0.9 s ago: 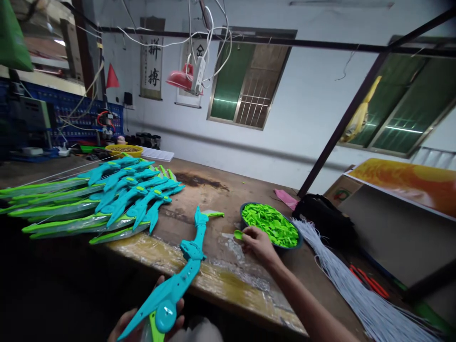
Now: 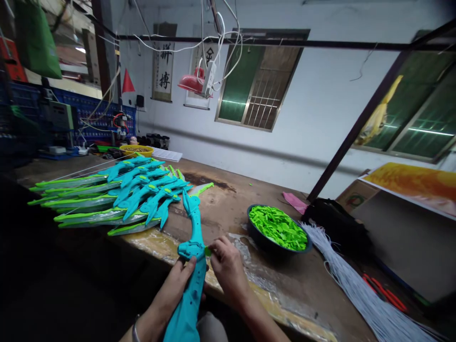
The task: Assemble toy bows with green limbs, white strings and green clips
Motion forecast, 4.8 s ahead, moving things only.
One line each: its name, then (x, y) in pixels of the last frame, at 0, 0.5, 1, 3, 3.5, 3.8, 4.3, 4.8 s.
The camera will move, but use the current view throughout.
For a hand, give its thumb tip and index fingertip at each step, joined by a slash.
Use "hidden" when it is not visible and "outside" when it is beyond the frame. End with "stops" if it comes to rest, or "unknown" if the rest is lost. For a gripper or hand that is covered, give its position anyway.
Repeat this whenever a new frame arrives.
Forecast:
teal toy bow with green limbs: (193, 251) (198, 262) (200, 273) hidden hidden hidden (213, 267) (210, 283)
small green plastic clip: (208, 251) (210, 261) (214, 279) hidden hidden hidden hidden hidden
small green plastic clip: hidden hidden hidden hidden hidden hidden (225, 260) (215, 292)
left hand: (199, 254)/(201, 261) (207, 276)/(208, 260) (207, 291)/(208, 269) unknown
right hand: (211, 254)/(208, 256) (211, 271)/(204, 273) (212, 283)/(215, 291) (218, 268)/(214, 257) (264, 228)/(266, 225) (269, 215)/(271, 215) (231, 256)/(234, 265) (225, 294)/(220, 305)

